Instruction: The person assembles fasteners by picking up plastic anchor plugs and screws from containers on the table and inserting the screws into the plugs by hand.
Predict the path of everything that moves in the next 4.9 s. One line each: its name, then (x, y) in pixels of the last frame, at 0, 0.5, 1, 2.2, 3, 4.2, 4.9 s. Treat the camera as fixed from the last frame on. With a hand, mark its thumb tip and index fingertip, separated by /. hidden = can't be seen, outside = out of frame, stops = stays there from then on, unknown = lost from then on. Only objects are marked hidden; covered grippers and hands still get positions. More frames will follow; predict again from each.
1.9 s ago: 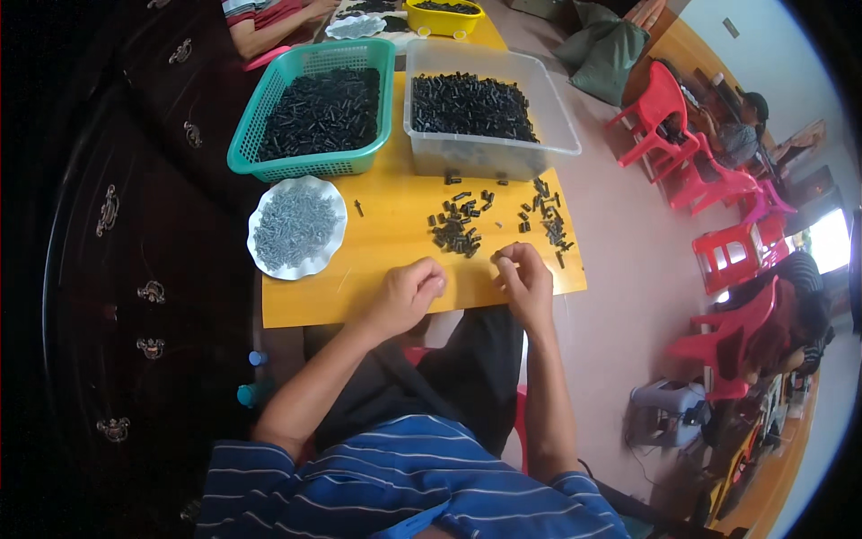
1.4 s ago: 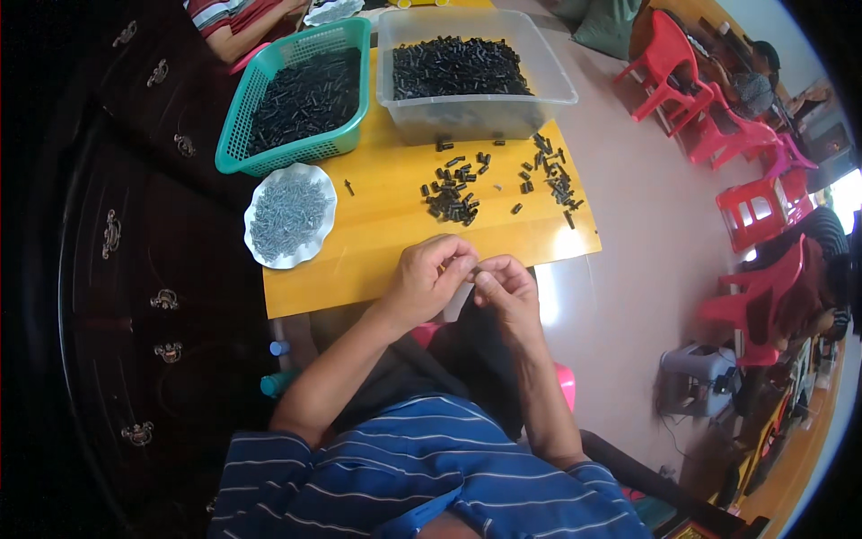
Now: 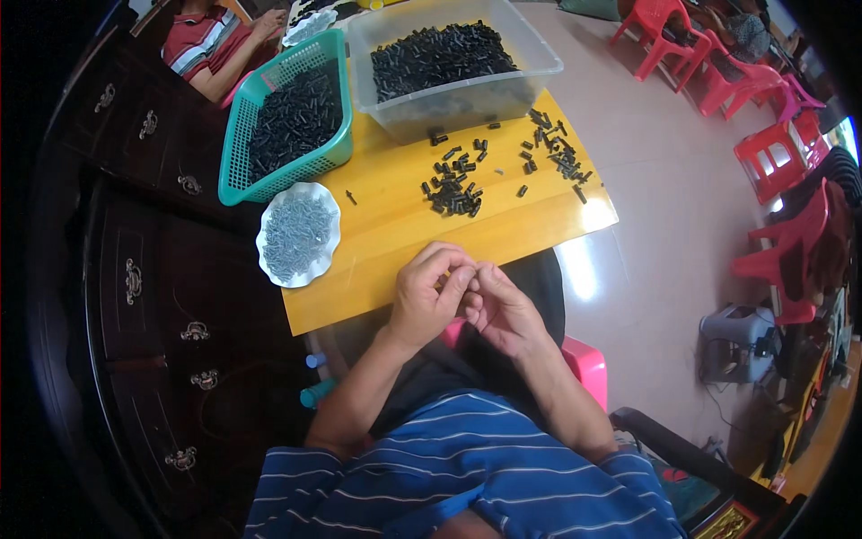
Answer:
small black pin fastener: (479, 275) (468, 282) (462, 290) (461, 289) (460, 287) (470, 281) (469, 290)
left hand: (467, 267)/(470, 262) (458, 273)/(466, 266) (434, 207)/(439, 199) (460, 178)/(466, 169) (471, 177)/(469, 170) (454, 272)/(459, 264) (455, 280)/(462, 276)
right hand: (490, 265)/(482, 270) (478, 282)/(472, 277) (473, 288)/(467, 283) (470, 288)/(467, 284) (471, 285)/(466, 283) (481, 281)/(474, 276) (480, 288)/(476, 287)

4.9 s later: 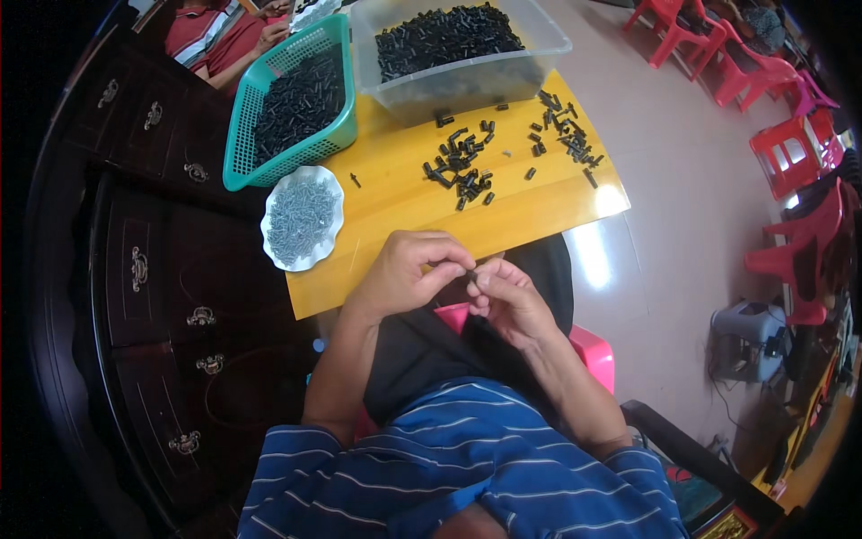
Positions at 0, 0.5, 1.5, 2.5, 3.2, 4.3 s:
left hand: (459, 264)/(465, 260) (460, 272)/(474, 265) (479, 276)/(489, 243) (478, 274)/(487, 252) (324, 140)/(316, 110) (476, 169)/(473, 164)

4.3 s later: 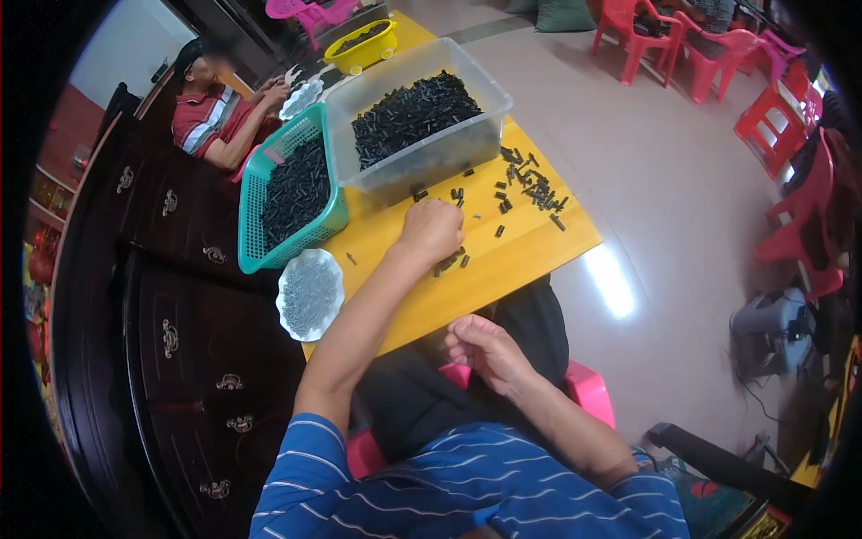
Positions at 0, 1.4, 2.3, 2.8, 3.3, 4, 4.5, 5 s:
small black pin fastener: hidden hidden hidden (439, 323) (449, 319) (452, 328) (454, 335) (465, 321)
left hand: (456, 233)/(454, 229) (453, 307)/(451, 305) (446, 314)/(445, 313) (433, 299)/(432, 302) (441, 321)/(448, 309) (436, 327)/(439, 323) (432, 299)/(431, 289) (468, 260)/(466, 256)
right hand: (460, 322)/(454, 326) (468, 302)/(451, 306) (459, 311)/(449, 324) (450, 319)/(443, 321) (458, 318)/(453, 319) (451, 322)/(444, 334) (462, 326)/(459, 331) (472, 317)/(469, 309)

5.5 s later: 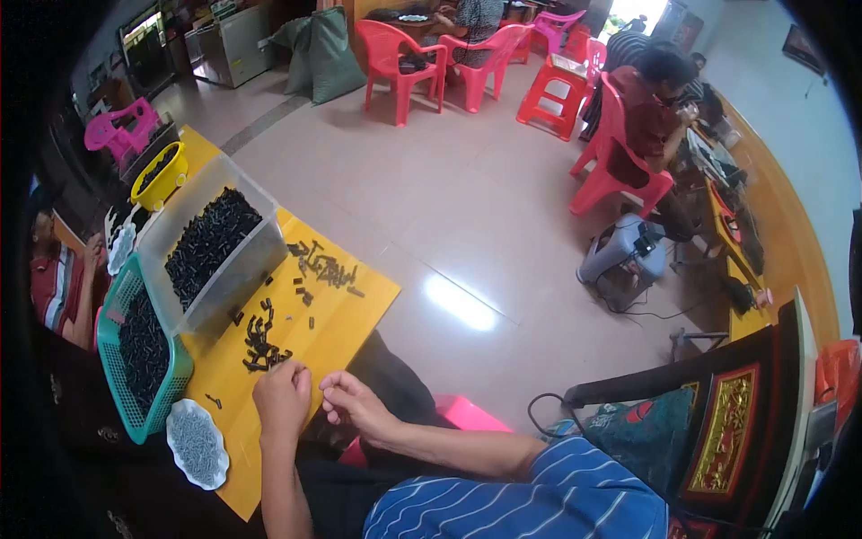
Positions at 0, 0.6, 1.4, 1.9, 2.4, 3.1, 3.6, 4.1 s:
small black pin fastener: (323, 391) (317, 399) (307, 412) hidden hidden (322, 411) (322, 406) (315, 404)
left hand: (300, 370)/(296, 371) (305, 411)/(303, 404) (299, 415)/(295, 408) (302, 410)/(298, 411) (307, 413)/(300, 412) (311, 417)/(310, 404) (324, 417)/(317, 404) (320, 415)/(317, 413)
right hand: (323, 387)/(320, 385) (317, 395)/(312, 410) (313, 403)/(312, 415) (312, 406)/(315, 421) (315, 404)/(315, 420) (325, 398)/(315, 408) (326, 397)/(318, 404) (321, 397)/(314, 398)

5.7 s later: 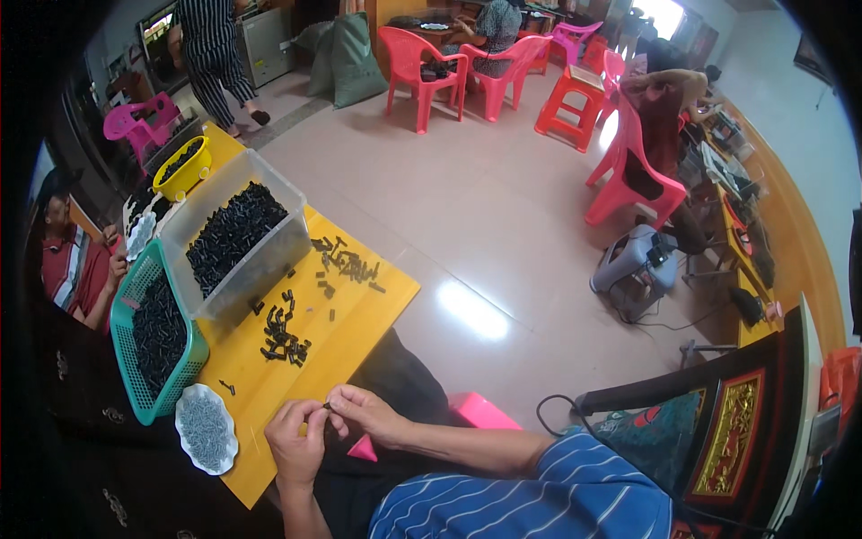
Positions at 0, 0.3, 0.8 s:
small black pin fastener: (329, 404) (323, 426) (327, 420)
black plastic anchor plug: (326, 406) (320, 427) (325, 420)
left hand: (319, 409)/(315, 404) (313, 427)/(310, 424) (312, 419)/(316, 409)
right hand: (332, 394)/(329, 408) (325, 411)/(328, 426) (332, 410)/(332, 427)

